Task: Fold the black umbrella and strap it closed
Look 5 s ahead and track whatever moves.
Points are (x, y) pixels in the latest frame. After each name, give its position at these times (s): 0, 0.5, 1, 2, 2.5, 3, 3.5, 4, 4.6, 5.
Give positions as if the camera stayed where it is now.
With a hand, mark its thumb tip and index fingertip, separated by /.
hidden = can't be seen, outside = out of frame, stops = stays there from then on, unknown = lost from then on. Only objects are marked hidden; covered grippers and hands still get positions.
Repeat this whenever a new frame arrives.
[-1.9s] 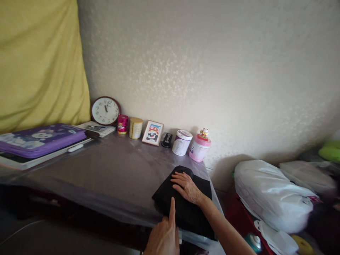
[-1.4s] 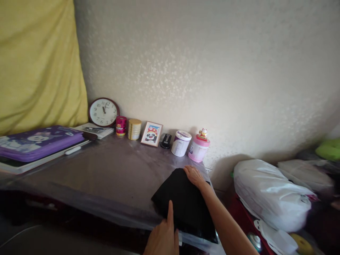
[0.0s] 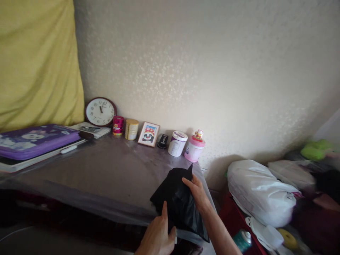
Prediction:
black folding umbrella: (178, 200) (177, 200) (177, 199) (178, 194) (177, 192) (179, 193) (181, 198) stops
left hand: (172, 226)/(164, 201) (172, 229)/(163, 199) (175, 233)/(174, 199) (173, 227)/(166, 200) unknown
right hand: (184, 177)/(182, 173) (174, 180)/(176, 175) (171, 179)/(169, 178) (176, 185)/(172, 182) (177, 173)/(174, 170) (196, 185)/(194, 182) (206, 197)/(205, 195) (205, 194)/(205, 192) (205, 192)/(206, 188) (200, 195)/(196, 194)

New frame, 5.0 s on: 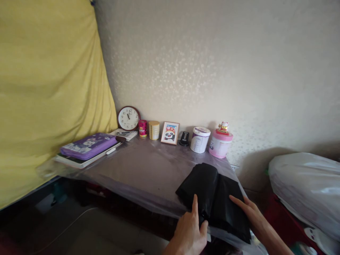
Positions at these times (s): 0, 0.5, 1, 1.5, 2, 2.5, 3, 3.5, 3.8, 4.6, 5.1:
black folding umbrella: (210, 197) (208, 196) (203, 194) stops
left hand: (204, 220)/(194, 195) (204, 220)/(193, 195) (204, 225)/(191, 196) (204, 218)/(195, 201) (206, 220)/(200, 190) (196, 218)/(193, 190) (195, 216)/(189, 190) (194, 218)/(188, 191) (193, 219)/(187, 191) (193, 217)/(194, 192) (198, 215)/(195, 192)
right hand: (232, 194)/(227, 193) (217, 176)/(214, 173) (200, 173)/(202, 168) (200, 167)/(201, 168) (198, 179)/(195, 173) (207, 182)/(201, 181) (211, 169)/(208, 168) (201, 165)/(200, 167) (201, 171)/(197, 170) (210, 169)/(208, 168) (239, 197)/(237, 196)

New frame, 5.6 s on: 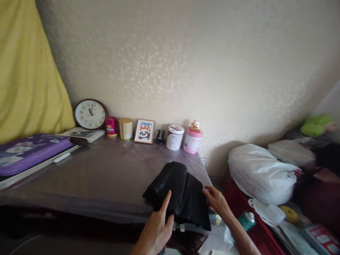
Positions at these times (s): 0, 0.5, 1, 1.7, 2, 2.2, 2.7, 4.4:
left hand: (170, 213)/(168, 192) (171, 211)/(168, 191) (171, 210)/(167, 191) (171, 218)/(161, 190) (171, 232)/(167, 191) (168, 233)/(173, 197) (166, 228)/(169, 194) (167, 220)/(160, 191)
right hand: (204, 189)/(203, 187) (200, 186)/(198, 186) (185, 169)/(183, 170) (171, 171)/(172, 169) (172, 171)/(174, 165) (172, 171)/(177, 163) (180, 169)/(177, 165) (193, 178)/(192, 181)

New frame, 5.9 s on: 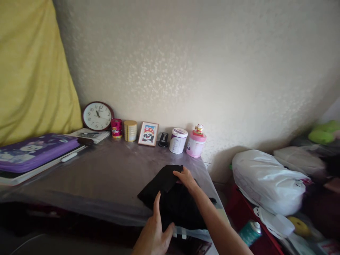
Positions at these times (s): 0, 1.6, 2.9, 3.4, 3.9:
left hand: (173, 222)/(159, 194) (171, 220)/(163, 195) (173, 218)/(164, 194) (173, 217)/(167, 193) (174, 219)/(170, 196)
right hand: (173, 172)/(177, 170) (176, 172)/(172, 168) (204, 188)/(203, 186) (199, 187)/(196, 189) (200, 185)/(200, 178)

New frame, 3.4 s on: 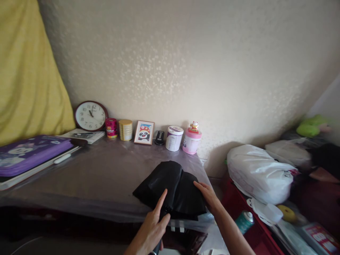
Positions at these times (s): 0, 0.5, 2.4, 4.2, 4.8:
right hand: (194, 182)/(191, 184) (196, 179)/(196, 173) (176, 163)/(178, 162) (175, 163)/(171, 160) (198, 182)/(196, 181)

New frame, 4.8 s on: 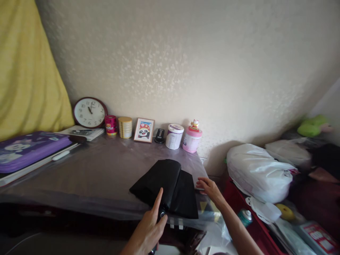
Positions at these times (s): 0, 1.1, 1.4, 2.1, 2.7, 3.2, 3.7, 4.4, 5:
right hand: (199, 180)/(196, 179) (190, 169)/(187, 171) (180, 164)/(179, 163) (169, 166)/(170, 163) (165, 174)/(161, 173) (167, 170)/(162, 170) (167, 170)/(162, 168) (193, 180)/(189, 180) (192, 181)/(189, 180)

